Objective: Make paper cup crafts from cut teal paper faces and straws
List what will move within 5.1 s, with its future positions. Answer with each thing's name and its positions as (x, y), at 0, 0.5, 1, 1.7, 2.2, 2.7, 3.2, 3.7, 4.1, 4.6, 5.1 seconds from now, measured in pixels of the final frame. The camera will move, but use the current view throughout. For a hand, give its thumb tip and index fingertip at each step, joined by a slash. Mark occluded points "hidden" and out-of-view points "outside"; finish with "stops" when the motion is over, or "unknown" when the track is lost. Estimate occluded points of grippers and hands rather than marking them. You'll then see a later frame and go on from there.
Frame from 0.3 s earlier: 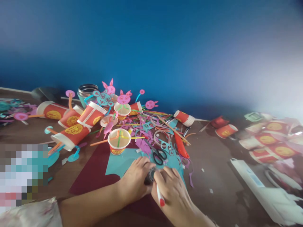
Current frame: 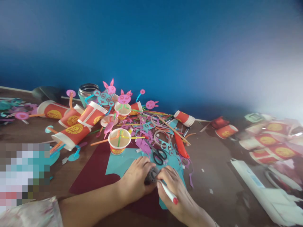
white marker with red end: (169, 192) (174, 167) (176, 168) (177, 179) (178, 181) (178, 190) (177, 192) (172, 185) (166, 175) (163, 162) (162, 172)
small clear tape roll: (152, 175) (154, 174) (152, 166) (149, 157) (147, 150) (149, 154) (150, 154) (149, 152) (146, 144) (142, 139) (143, 139)
teal paper sheet: (133, 161) (133, 161) (133, 161) (133, 161) (133, 161) (148, 172) (152, 169) (150, 167) (144, 158) (141, 154) (142, 154)
black-handled scissors: (159, 154) (159, 154) (159, 154) (159, 154) (159, 154) (158, 157) (156, 152) (155, 151) (151, 147) (148, 144) (148, 144)
maroon paper sheet: (104, 180) (104, 180) (104, 180) (104, 180) (104, 180) (129, 197) (127, 193) (126, 190) (125, 182) (123, 177) (123, 177)
left hand: (155, 184)/(157, 168) (153, 183)/(158, 169) (151, 172)/(153, 158) (151, 160)/(149, 152) (147, 151)/(145, 146) (151, 157)/(148, 148) (152, 157)/(149, 150) (150, 154)/(148, 148) (146, 145)/(145, 141) (144, 140)/(141, 136) (144, 141)/(141, 137)
right hand: (160, 183)/(159, 186) (174, 164)/(173, 169) (177, 165)/(175, 167) (168, 171)/(170, 182) (168, 171)/(171, 181) (168, 181)/(169, 191) (162, 185)/(168, 191) (160, 179)/(166, 186) (155, 169)/(160, 174) (154, 157)/(158, 163) (151, 168)/(156, 173)

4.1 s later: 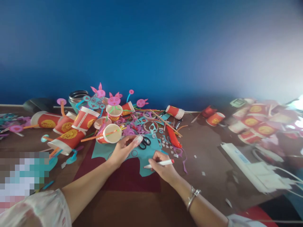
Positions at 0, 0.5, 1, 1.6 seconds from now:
white marker with red end: (160, 164) (156, 153) (157, 162) (156, 163)
right hand: (149, 160)/(155, 164) (147, 150)/(152, 155) (147, 160)/(151, 164) (146, 161)/(151, 165)

